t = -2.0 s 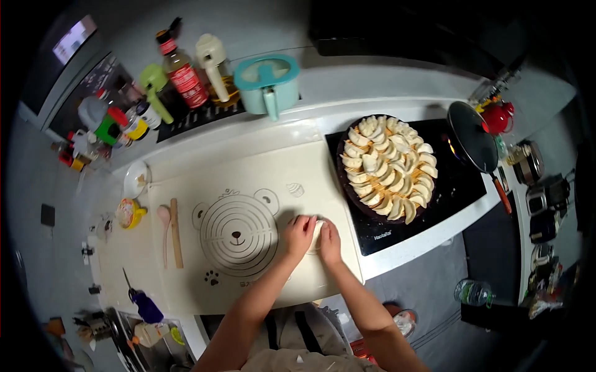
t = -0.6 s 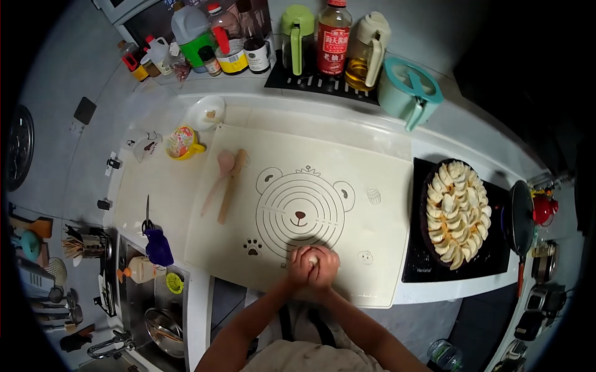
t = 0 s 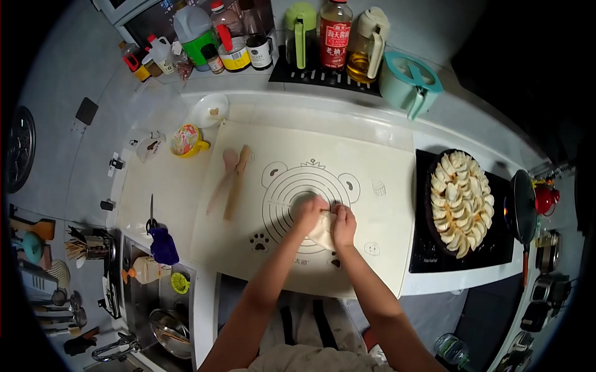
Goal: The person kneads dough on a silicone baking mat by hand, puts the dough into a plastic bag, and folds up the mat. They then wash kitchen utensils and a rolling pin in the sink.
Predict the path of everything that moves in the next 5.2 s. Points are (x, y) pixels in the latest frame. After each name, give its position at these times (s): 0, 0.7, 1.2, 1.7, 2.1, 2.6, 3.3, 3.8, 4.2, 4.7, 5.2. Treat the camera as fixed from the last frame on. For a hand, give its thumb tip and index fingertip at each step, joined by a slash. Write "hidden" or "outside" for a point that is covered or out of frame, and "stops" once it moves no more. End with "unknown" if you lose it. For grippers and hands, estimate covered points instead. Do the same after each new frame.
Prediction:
white dough lump: (323, 230) (333, 245) (324, 221) (324, 253) (308, 233) (310, 229) (319, 238) (317, 231) (323, 249) (308, 228) (306, 231)
left hand: (321, 200)/(322, 206) (333, 239)/(332, 235) (330, 187)/(322, 192) (323, 243)/(319, 243) (329, 211)/(324, 213) (301, 201)/(303, 210) (333, 208)/(327, 213) (332, 191)/(324, 200) (323, 241)/(319, 239) (329, 215)/(325, 216) (297, 200)/(295, 211)
right hand: (335, 210)/(334, 207) (329, 246)/(335, 231) (331, 222)/(331, 221) (318, 258)/(322, 255) (331, 238)/(329, 238) (319, 239)/(324, 230) (320, 250)/(322, 253) (316, 234)/(322, 231) (314, 256)/(319, 247) (335, 229)/(337, 225) (321, 242)/(324, 233)

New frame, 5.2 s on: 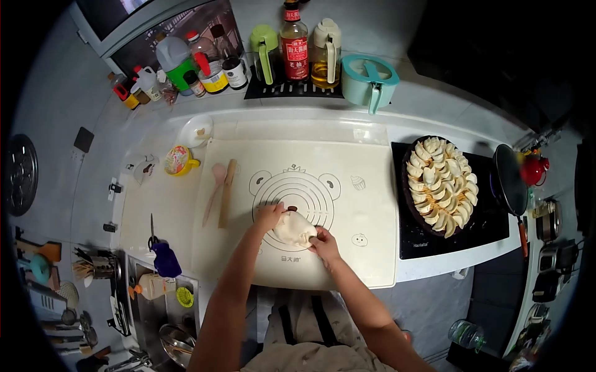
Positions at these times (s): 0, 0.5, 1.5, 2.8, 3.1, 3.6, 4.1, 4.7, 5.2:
white dough lump: (294, 230) (318, 232) (316, 232) (313, 230) (311, 215) (308, 224) (322, 237) (317, 225) (319, 246)
left hand: (282, 203)/(282, 213) (311, 217)/(308, 213) (318, 221)/(315, 222) (326, 220)/(323, 220) (329, 207)/(325, 208) (300, 195)/(296, 202) (319, 210)/(315, 212) (321, 183)/(316, 194) (319, 228)/(316, 227)
right hand: (309, 238)/(311, 230) (318, 247)/(324, 246) (311, 247)/(318, 230) (314, 244)/(318, 235) (324, 235)/(326, 236) (314, 233)/(323, 231) (319, 247)/(324, 240) (311, 231)/(316, 233) (318, 250)/(322, 246)

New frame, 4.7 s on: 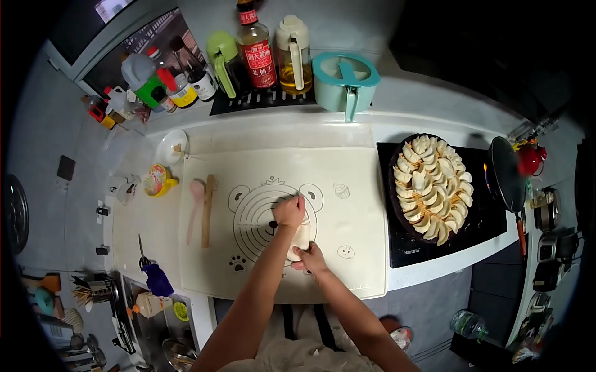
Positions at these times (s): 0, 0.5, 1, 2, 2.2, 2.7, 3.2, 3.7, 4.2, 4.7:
white dough lump: (300, 240) (302, 263) (296, 247) (285, 245) (293, 235) (291, 256) (299, 240) (295, 234) (304, 252) (287, 245)
left hand: (301, 196)/(297, 207) (301, 245)/(298, 245) (298, 217)/(292, 224) (303, 218)/(299, 220) (300, 210)/(295, 216) (276, 228)/(279, 240) (301, 208)/(295, 216) (297, 197)/(294, 203) (298, 242)/(297, 239) (301, 221)/(298, 222)
right hand: (293, 247)/(300, 248) (302, 266)/(306, 261) (294, 257)/(302, 255) (302, 250)/(304, 241) (293, 247)/(297, 222) (297, 264)/(306, 251) (295, 254)/(308, 245) (298, 239)/(303, 233) (302, 258)/(306, 254) (300, 244)/(304, 245)

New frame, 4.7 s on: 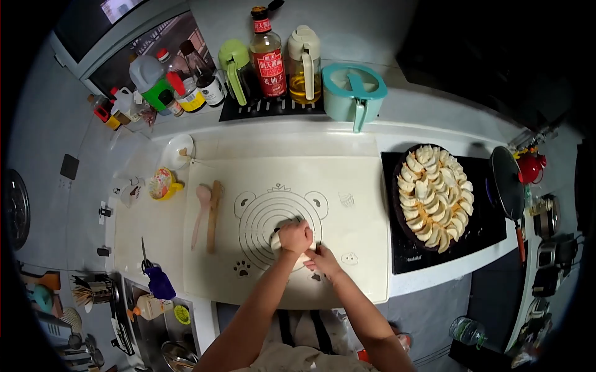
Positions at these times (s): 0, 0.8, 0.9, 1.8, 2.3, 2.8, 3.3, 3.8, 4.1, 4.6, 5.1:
white dough lump: (292, 251) (301, 255) (300, 252) (305, 263) (299, 251) (295, 262) (305, 257) (293, 256) (292, 263) (303, 255) (297, 248)
left hand: (306, 228)/(304, 229) (298, 246)/(296, 246) (298, 239)/(296, 240) (293, 244)/(291, 248) (294, 226)/(293, 228) (294, 234)/(290, 239) (302, 245)/(302, 243) (292, 224)/(294, 229) (284, 238)/(281, 246) (292, 243)/(292, 240) (297, 223)/(292, 226)
right hand: (305, 250)/(308, 252) (306, 268)/(307, 261) (308, 263)/(308, 259) (300, 270)/(306, 263) (302, 260)/(304, 261) (296, 268)/(299, 259) (307, 268)/(305, 262) (296, 256)/(302, 247) (300, 270)/(306, 263) (301, 264)/(305, 260) (297, 253)/(302, 244)

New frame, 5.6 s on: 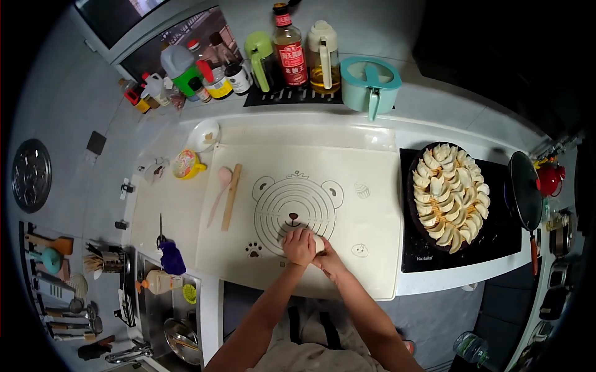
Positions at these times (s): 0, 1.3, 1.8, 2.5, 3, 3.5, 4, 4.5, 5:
white dough lump: (316, 245) (318, 250) (312, 235) (317, 250) (311, 236) (299, 246) (308, 241) (306, 236) (315, 252)
left hand: (311, 233)/(310, 233) (311, 233)/(307, 232) (313, 204)/(310, 209) (311, 239)/(311, 239) (322, 208)/(314, 217) (318, 241)/(315, 243) (317, 230)/(318, 225) (301, 205)/(298, 213) (310, 245)/(311, 243)
right hand: (313, 260)/(317, 236) (310, 259)/(320, 249) (315, 238)/(317, 236) (317, 269)/(323, 242) (320, 240)/(321, 238) (310, 264)/(313, 251) (309, 254)/(323, 232) (306, 246)/(315, 238) (308, 267)/(312, 247)

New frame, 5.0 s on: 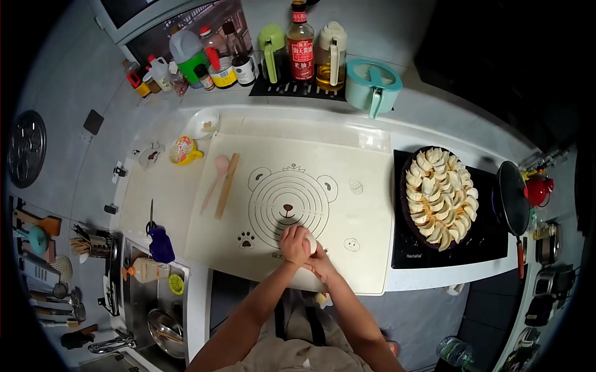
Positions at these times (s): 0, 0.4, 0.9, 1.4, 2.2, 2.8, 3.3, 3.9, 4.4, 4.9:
white dough lump: (309, 243) (305, 230) (300, 240) (299, 233) (296, 249) (300, 233) (301, 244) (299, 230) (293, 236) (286, 221)
left hand: (305, 235)/(306, 233) (308, 209)/(305, 211) (310, 227)/(305, 225) (307, 220)/(307, 218) (297, 224)/(292, 232) (297, 206)/(294, 209) (298, 219)/(293, 222) (302, 212)/(298, 216) (311, 225)/(299, 224) (315, 223)/(313, 221)
right hand: (301, 258)/(305, 239) (306, 243)/(307, 236) (302, 251)/(305, 241) (309, 247)/(308, 239) (302, 250)/(305, 250) (305, 239)/(306, 238) (304, 248)/(307, 237) (308, 240)/(307, 234) (300, 249)/(307, 230) (314, 242)/(314, 222)

